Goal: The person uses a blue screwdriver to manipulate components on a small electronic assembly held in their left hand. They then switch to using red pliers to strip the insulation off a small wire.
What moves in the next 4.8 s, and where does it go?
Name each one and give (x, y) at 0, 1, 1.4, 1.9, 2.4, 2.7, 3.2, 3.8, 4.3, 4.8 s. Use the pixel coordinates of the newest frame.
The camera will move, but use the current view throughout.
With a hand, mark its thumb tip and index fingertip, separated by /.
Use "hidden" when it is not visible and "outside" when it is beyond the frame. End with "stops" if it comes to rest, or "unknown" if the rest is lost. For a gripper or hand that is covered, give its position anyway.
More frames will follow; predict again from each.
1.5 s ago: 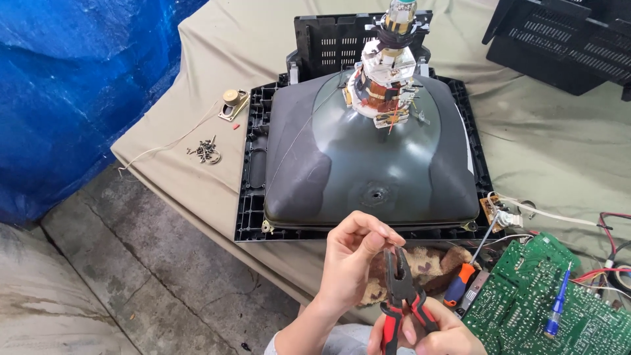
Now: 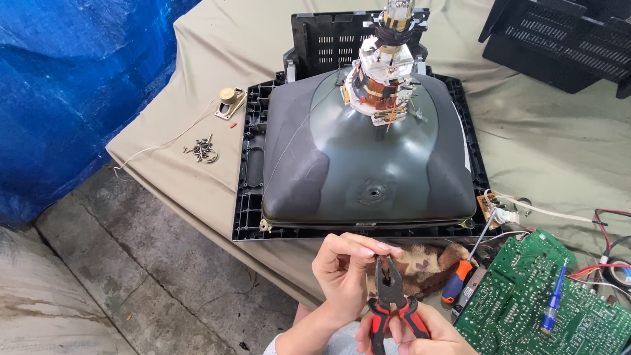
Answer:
red and black pliers: (392, 299) (399, 300) (400, 293) (402, 295) (399, 294) (400, 292) (396, 290) (395, 293) (412, 309) (414, 302)
small thin wire: (380, 255) (385, 250) (383, 244) (389, 244) (388, 245) (386, 243) (380, 239) (382, 249) (384, 257) (390, 251)
left hand: (366, 251)/(364, 255) (369, 246)/(366, 249) (364, 239)/(361, 239) (373, 242)/(372, 241) (377, 242)/(374, 242) (376, 240)/(374, 240) (371, 233)/(369, 234) (369, 235)/(371, 234) (375, 247)/(379, 246) (382, 240)/(383, 246)
right hand: (413, 348)/(393, 318) (413, 353)/(393, 320) (418, 346)/(384, 305) (408, 318)/(385, 307) (419, 348)/(388, 301) (418, 351)/(413, 329) (419, 351)/(394, 318) (417, 341)/(399, 320) outside/(432, 342) (453, 354)/(410, 310)

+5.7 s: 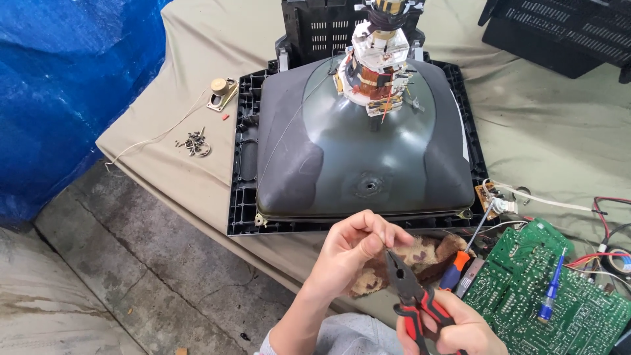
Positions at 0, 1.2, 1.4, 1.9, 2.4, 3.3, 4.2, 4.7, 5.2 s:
red and black pliers: (411, 294) (414, 297) (414, 288) (412, 291) (407, 300) (403, 291) (394, 296) stops
small thin wire: (385, 246) (388, 248) (386, 246) (380, 242) (374, 238) (385, 243) (376, 253) (371, 255) (370, 252)
left hand: (380, 240)/(382, 242) (384, 243)/(377, 218) (389, 240)/(389, 217) (382, 244)/(385, 216) (368, 235)/(374, 210) (375, 242)/(355, 219) (366, 247)/(339, 246) stops
right hand: (450, 349)/(405, 306) (445, 347)/(414, 303) (435, 344)/(406, 303) (435, 347)/(402, 298) (427, 351)/(389, 305) (423, 346)/(387, 299) (409, 336)/(379, 300) (415, 352)/(380, 302) (413, 351)/(404, 328)

